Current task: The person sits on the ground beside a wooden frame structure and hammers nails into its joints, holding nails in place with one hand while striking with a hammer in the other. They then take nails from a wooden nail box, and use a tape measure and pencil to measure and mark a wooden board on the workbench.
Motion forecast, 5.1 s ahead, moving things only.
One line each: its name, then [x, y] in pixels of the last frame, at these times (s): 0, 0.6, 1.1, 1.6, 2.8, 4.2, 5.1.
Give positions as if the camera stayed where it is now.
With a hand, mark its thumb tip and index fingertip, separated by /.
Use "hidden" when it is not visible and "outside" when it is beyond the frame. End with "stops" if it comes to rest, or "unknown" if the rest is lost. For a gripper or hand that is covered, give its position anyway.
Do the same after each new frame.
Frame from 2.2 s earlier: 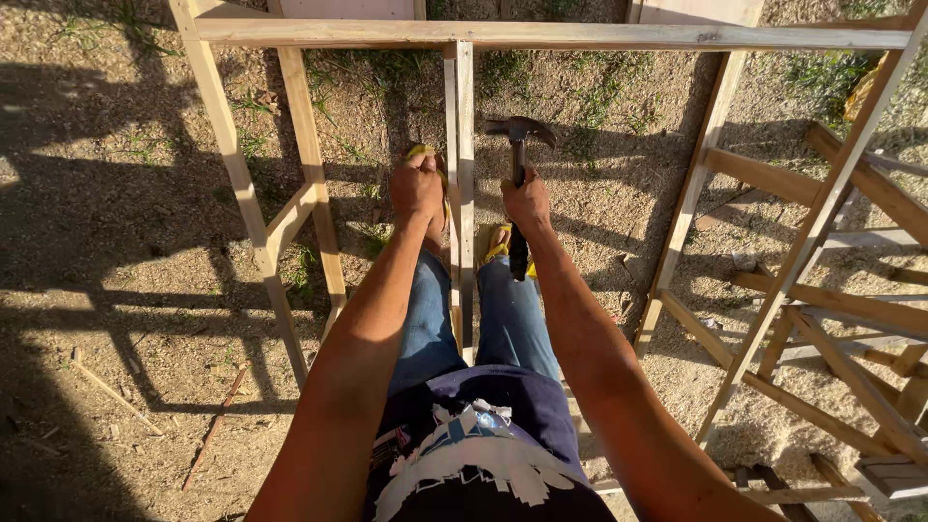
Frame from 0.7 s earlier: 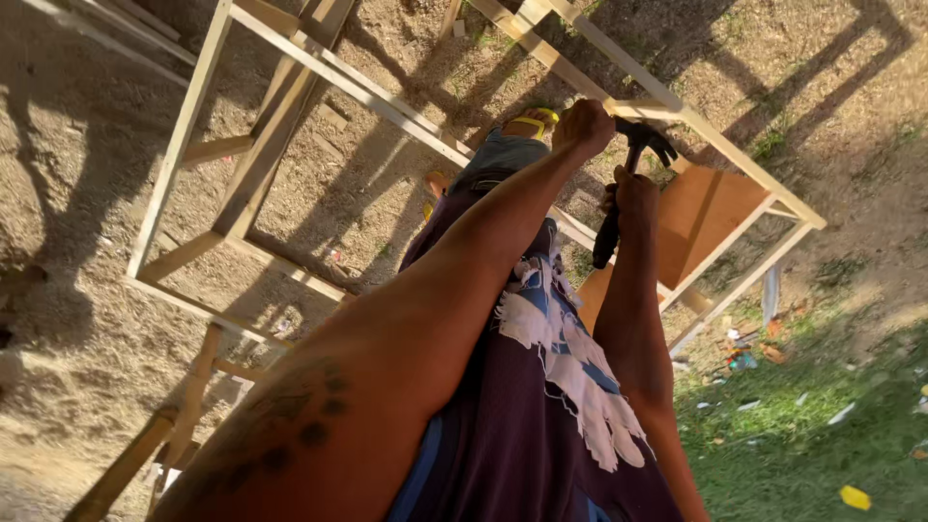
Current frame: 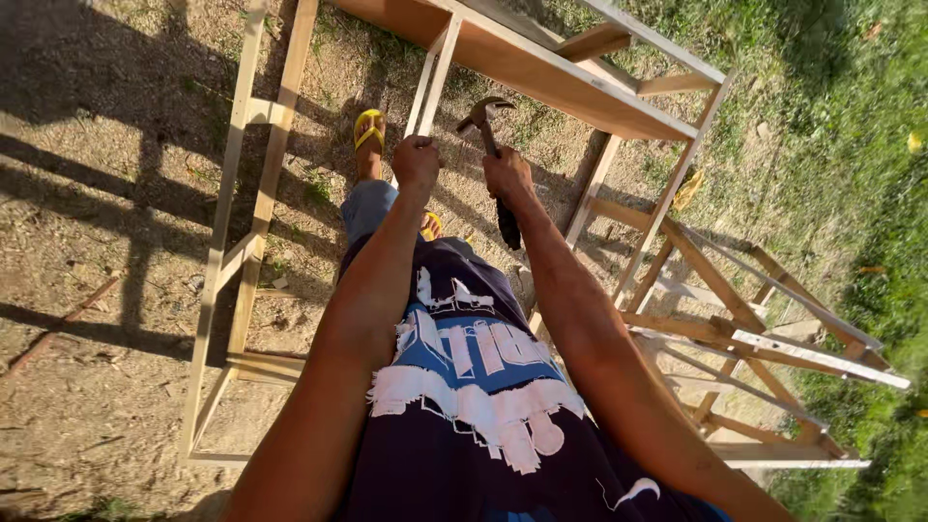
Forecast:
claw hammer with black handle: [494, 155] [520, 101] [518, 30] [528, 1] outside [499, 26] [404, 141]
left hand: [440, 131]/[438, 132] [450, 44]/[450, 41] [466, 32]/[463, 32] [455, 54]/[453, 56] [457, 58]/[453, 60] [457, 60]/[454, 61] [444, 61]/[433, 76]
right hand: [479, 153]/[488, 148] [509, 111]/[523, 114] [514, 51]/[530, 40] [528, 22]/[538, 8] [530, 14]/outside [524, 42]/[522, 28] [396, 148]/[408, 140]

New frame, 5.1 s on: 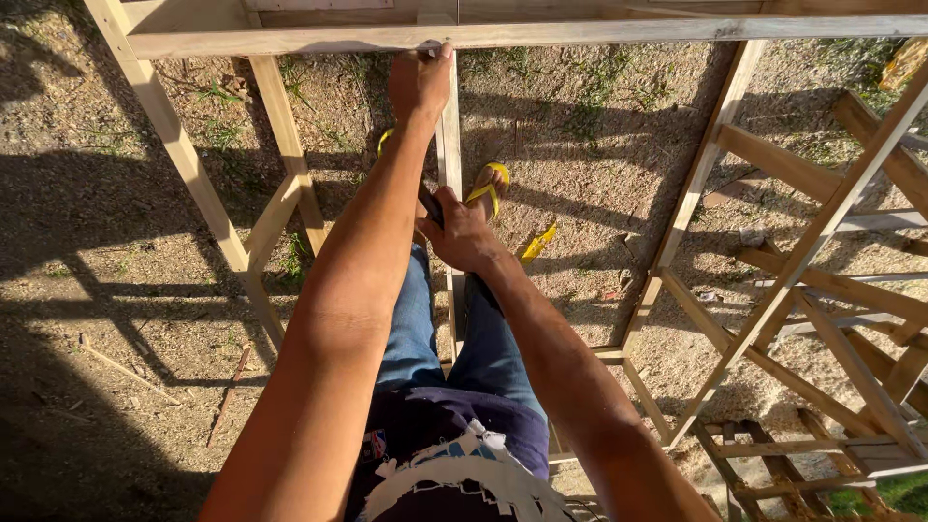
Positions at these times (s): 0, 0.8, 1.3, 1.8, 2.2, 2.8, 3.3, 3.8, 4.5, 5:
claw hammer with black handle: [431, 203] [371, 92] [390, 77] [415, 72] [377, 129] [492, 229] [485, 166] [484, 159] [526, 121] outside
left hand: [448, 41]/[442, 66] [467, 36]/[460, 59] [485, 64]/[477, 60] [484, 48]/[477, 61] [466, 44]/[465, 58] [444, 30]/[446, 47] [453, 9]/[448, 31] [457, 19]/[447, 48] [462, 36]/[454, 64] [462, 51]/[453, 67]
right hand: [423, 220]/[436, 196] [368, 86]/[370, 104] [395, 100]/[397, 80] [401, 107]/[404, 90] [379, 172]/[380, 156] [488, 246]/[496, 240] [487, 190]/[495, 185] [487, 183]/[498, 181] [518, 142]/[529, 144] outside

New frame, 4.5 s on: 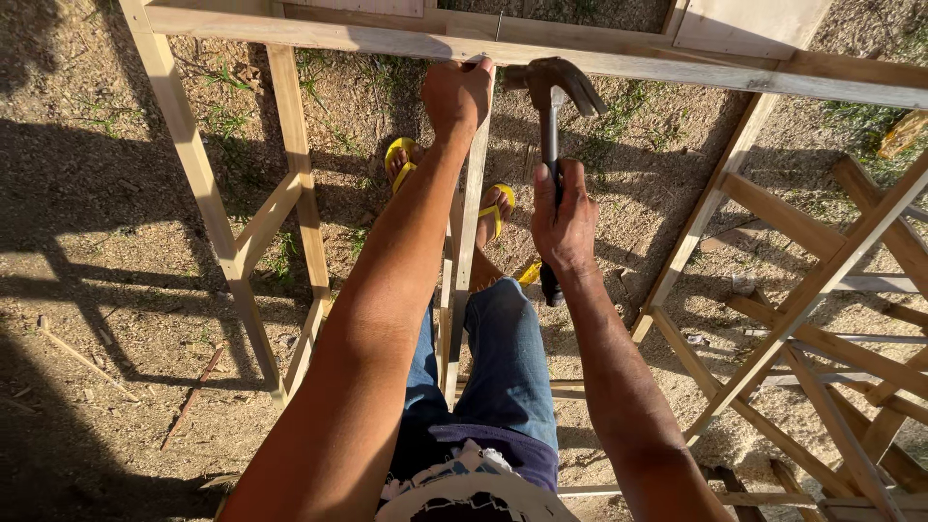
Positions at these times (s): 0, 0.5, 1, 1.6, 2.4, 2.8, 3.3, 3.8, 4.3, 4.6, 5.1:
claw hammer with black handle: [550, 152] [592, 1] outside hidden hidden hidden hidden outside [544, 44] outside [582, 43]
left hand: [488, 59]/[476, 85] [488, 74]/[475, 89] [483, 93]/[474, 101] [484, 88]/[477, 94] [485, 92]/[475, 104] [485, 90]/[475, 101] [487, 93]/[475, 103] [485, 91]/[476, 104] [486, 94]/[474, 107] [485, 94]/[474, 102] [481, 92]/[450, 105]
right hand: [539, 172]/[549, 175] [602, 38]/[614, 18] [609, 13]/outside outside outside outside outside outside [587, 51]/[598, 18] outside [578, 81]/[587, 74]

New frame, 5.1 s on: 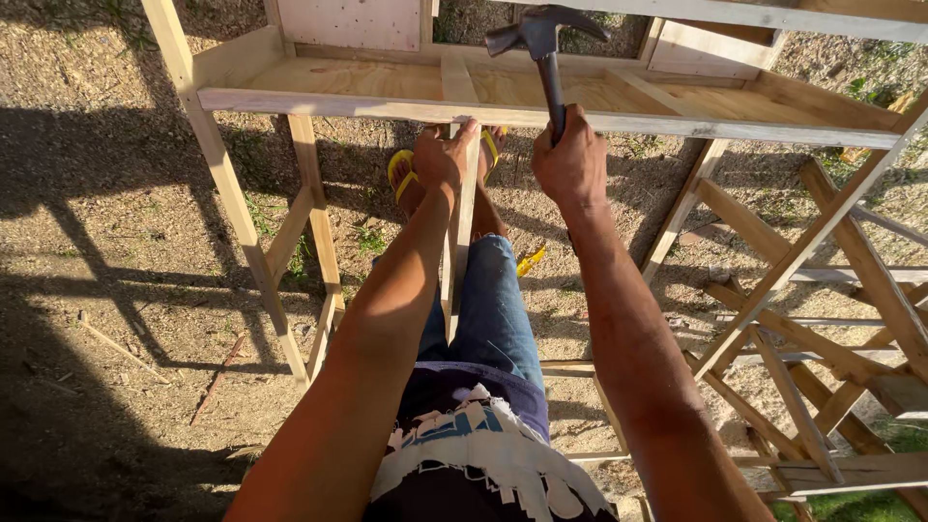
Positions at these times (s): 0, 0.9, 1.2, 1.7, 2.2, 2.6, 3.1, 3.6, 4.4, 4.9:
claw hammer with black handle: [554, 99] [514, 288] [523, 303] [524, 310] [540, 199] [540, 172] [534, 98] [538, 146] [543, 151] [539, 82]
left hand: [472, 125]/[445, 133] [506, 255]/[512, 251] [513, 278]/[510, 274] [496, 315]/[499, 304] [453, 192]/[450, 187] [455, 99]/[454, 97] [473, 97]/[470, 97] [454, 87]/[452, 85] [465, 87]/[462, 77] [476, 99]/[474, 95]
right hand: [551, 130]/[559, 123] [497, 302]/[499, 308] [503, 314]/[505, 322] [499, 319]/[510, 333] [526, 210]/[542, 206] [533, 193]/[546, 190] [539, 134]/[554, 115] [536, 174]/[551, 163] [532, 173]/[552, 172] [544, 111]/[558, 93]

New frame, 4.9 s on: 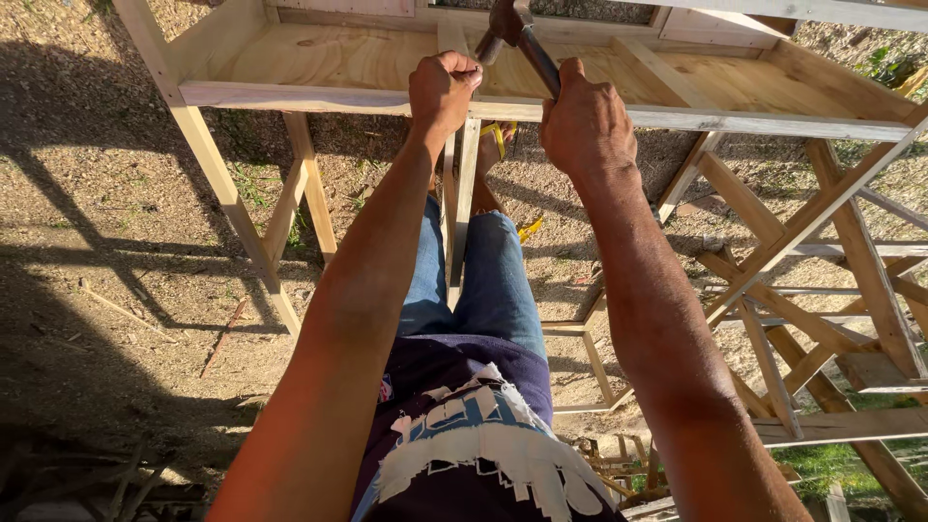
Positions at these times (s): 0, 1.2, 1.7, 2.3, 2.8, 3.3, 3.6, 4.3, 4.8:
claw hammer with black handle: [545, 70] [562, 22] [568, 6] outside outside [559, 16] outside [514, 93] [516, 92]
left hand: [478, 73]/[476, 69] [478, 81]/[475, 80] [481, 83]/[476, 80] [480, 85]/[473, 85] [480, 90]/[471, 87] [476, 130]/[451, 88] [486, 130]/[452, 90] [484, 134]/[445, 81] [479, 137]/[441, 78]
right hand: [550, 101]/[565, 82] [588, 61]/[591, 47] [588, 56]/[598, 33] [632, 16]/outside [608, 27]/outside [576, 65]/[584, 49] outside [525, 111]/[537, 94] [531, 112]/[541, 98]

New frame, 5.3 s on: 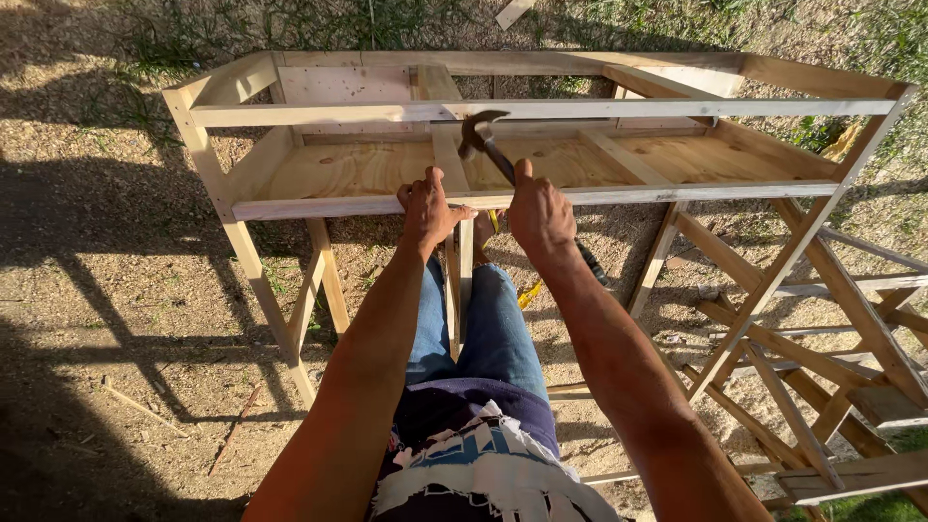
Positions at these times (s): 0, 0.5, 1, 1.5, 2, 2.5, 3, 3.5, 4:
claw hammer with black handle: [503, 164] [502, 188] [510, 229] [374, 295] [164, 505] outside outside outside outside
left hand: [476, 214]/[441, 172] [477, 212]/[441, 171] [457, 227]/[431, 203] [333, 327]/[304, 318] [209, 462]/[223, 454] outside/[302, 513] outside outside outside
right hand: [515, 191]/[523, 183] [514, 213]/[519, 205] [508, 254]/[525, 239] [369, 329]/[387, 287] outside/[176, 486] outside outside outside outside

